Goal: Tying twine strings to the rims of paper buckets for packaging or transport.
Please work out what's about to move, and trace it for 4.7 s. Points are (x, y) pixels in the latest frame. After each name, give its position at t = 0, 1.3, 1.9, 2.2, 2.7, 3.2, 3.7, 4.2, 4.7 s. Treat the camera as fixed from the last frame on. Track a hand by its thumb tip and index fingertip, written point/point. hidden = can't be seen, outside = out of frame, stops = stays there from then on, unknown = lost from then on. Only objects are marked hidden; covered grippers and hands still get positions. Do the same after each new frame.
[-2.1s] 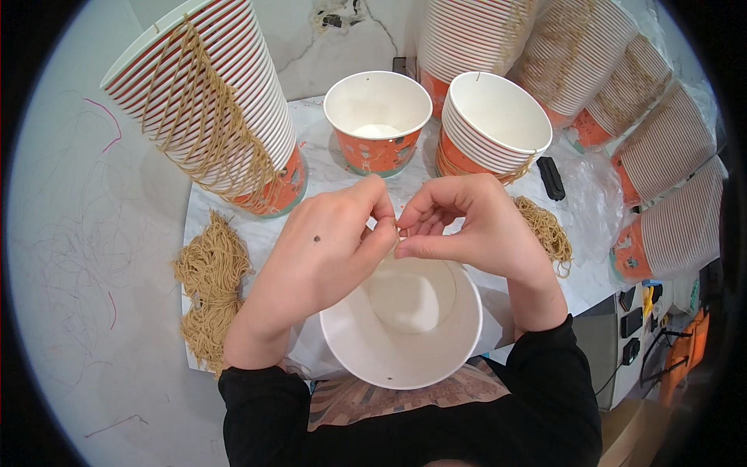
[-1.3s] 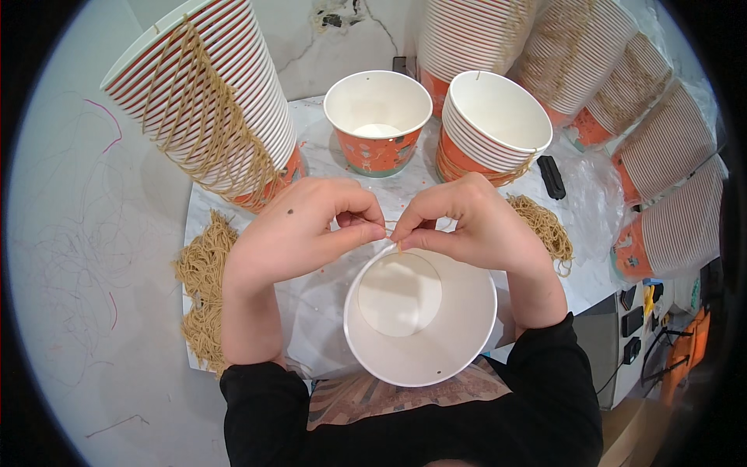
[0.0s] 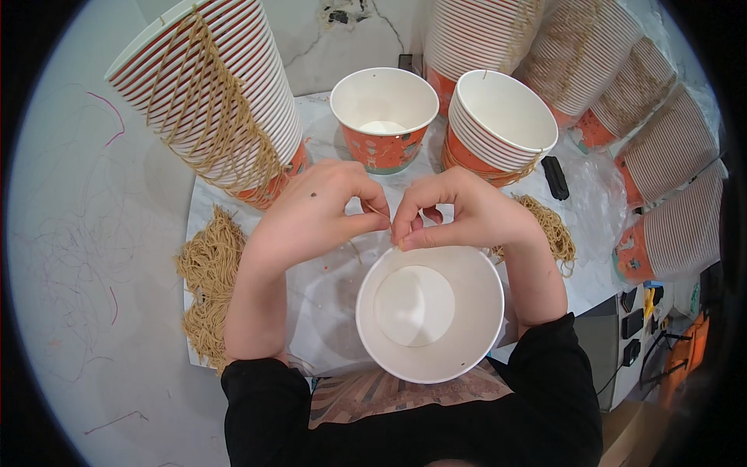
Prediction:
orange and white paper bucket: (428, 308) (428, 295) (430, 292) (425, 287) (423, 284) (418, 272) (421, 266) (421, 264) (418, 247)
tan twine string: (376, 212) (378, 198) (383, 202) (374, 191) (340, 220) (341, 217) (332, 238) (376, 168) (381, 159)
left hand: (379, 225)/(374, 214) (389, 213)/(379, 204) (390, 223)/(393, 214) (398, 214)/(400, 209) (400, 192)/(398, 198) (394, 181)/(393, 187) (397, 181)/(397, 184) (392, 180)/(386, 173) (399, 164)/(396, 156)
right hand: (409, 249)/(405, 243) (406, 212)/(408, 205) (418, 211)/(419, 199) (419, 213)/(418, 200) (403, 220)/(418, 204) (395, 203)/(412, 198) (414, 193)/(424, 186) (412, 188)/(419, 178) (416, 172)/(424, 164)

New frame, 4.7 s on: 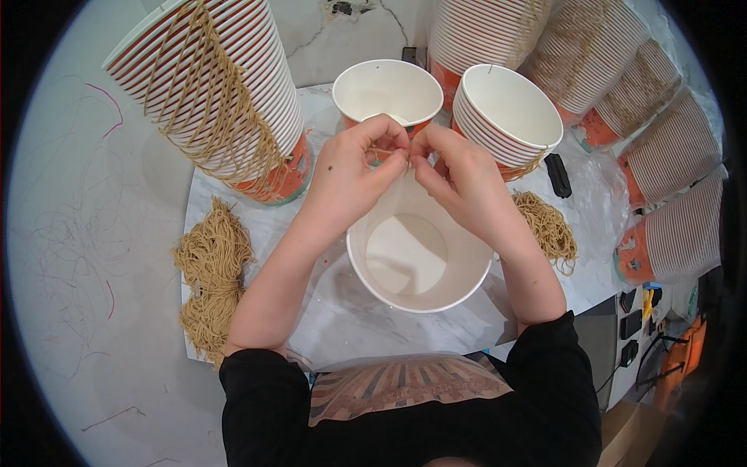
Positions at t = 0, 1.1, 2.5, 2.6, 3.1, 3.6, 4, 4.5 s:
tan twine string: (383, 152) (383, 145) (408, 156) (404, 157) (378, 158) (373, 155) (400, 160) (380, 155)
left hand: (401, 157)/(398, 150) (405, 146)/(406, 140) (401, 156)/(396, 154) (399, 156)/(398, 152) (408, 164)/(398, 162) (401, 160)/(396, 163) (389, 157)/(384, 163) (407, 163)/(401, 159)
right hand: (419, 166)/(427, 158) (422, 150)/(426, 144) (417, 161)/(418, 160) (418, 160)/(418, 160) (416, 164)/(417, 164) (408, 176)/(420, 165) (412, 171)/(421, 164) (414, 170)/(422, 164)

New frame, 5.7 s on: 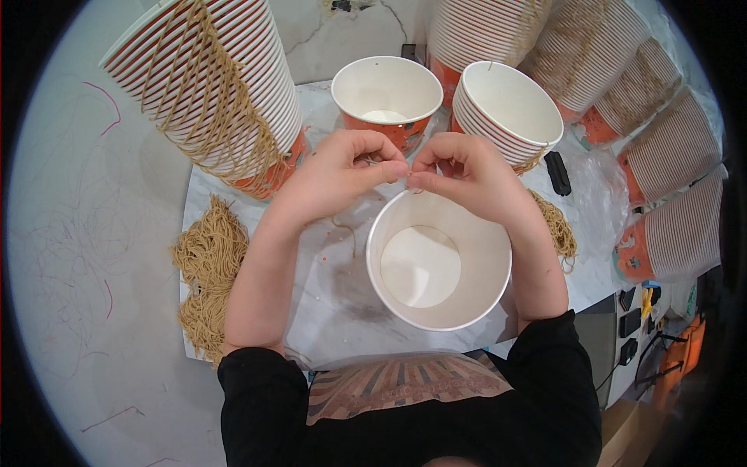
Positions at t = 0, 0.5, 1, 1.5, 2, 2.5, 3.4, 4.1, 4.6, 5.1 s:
orange and white paper bucket: (439, 259) (438, 258) (439, 258) (437, 259) (435, 260) (431, 284) (431, 278) (431, 279) (418, 286) (409, 289)
tan twine string: (371, 163) (398, 167) (402, 169) (405, 168) (411, 188) (408, 192) (392, 166) (390, 169) (372, 163) (369, 162)
left hand: (405, 169)/(398, 173) (393, 160)/(389, 162) (386, 172)/(386, 173) (400, 160)/(382, 170) (402, 152)/(383, 161) (405, 169)/(387, 176) (379, 161)/(380, 153) (372, 150)/(365, 129) (356, 135)/(349, 119) (351, 133)/(346, 118)
right hand: (414, 184)/(422, 177) (417, 170)/(422, 170) (417, 173)/(422, 172) (413, 175)/(418, 173) (416, 182)/(422, 178) (411, 192)/(421, 194) (403, 176)/(402, 180) (407, 187)/(405, 191) (398, 200)/(394, 207) (389, 203)/(386, 206)

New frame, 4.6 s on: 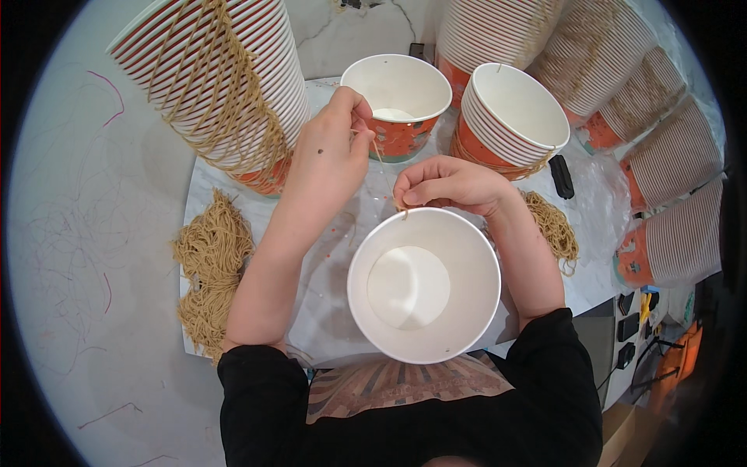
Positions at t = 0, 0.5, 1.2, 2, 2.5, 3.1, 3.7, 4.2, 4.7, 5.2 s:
orange and white paper bucket: (424, 285) (416, 288) (408, 291) (405, 270) (375, 236) (357, 209) stops
tan twine string: (381, 161) (377, 160) (383, 172) (453, 152) (486, 125) (469, 114) (467, 180) (445, 198) (440, 196) (430, 205)
left hand: (365, 132)/(358, 116) (360, 130)/(355, 115) (375, 146)/(369, 136) (384, 204)/(386, 190) (342, 174)/(348, 158) (315, 154)/(319, 143) (457, 206)/(461, 179) (431, 210)/(418, 210) (418, 193)/(412, 195) (418, 209)/(412, 208)
right hand: (405, 198)/(401, 206) (397, 202)/(393, 204) (390, 189)/(385, 211) (507, 98)/(486, 115) (623, 105)/(616, 95) (631, 109)/(626, 109) (481, 171)/(474, 188) (463, 199)/(465, 191) (448, 193)/(443, 190) (443, 210)/(444, 200)

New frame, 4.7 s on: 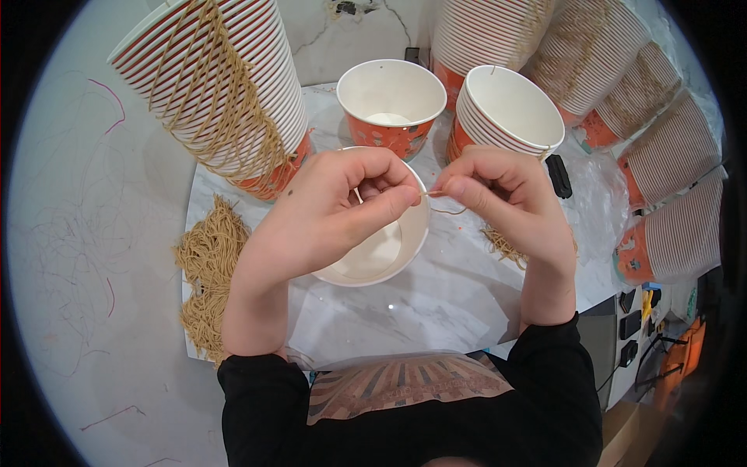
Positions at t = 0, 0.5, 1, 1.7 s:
tan twine string: (434, 198) (424, 207) (460, 192) (481, 158)
left hand: (412, 196)/(407, 198) (412, 211)/(407, 211) (366, 294)/(378, 261) (368, 254)/(389, 226)
right hand: (441, 195)/(437, 193) (437, 212)/(438, 202) (464, 181)/(465, 175) (497, 160)/(501, 155)

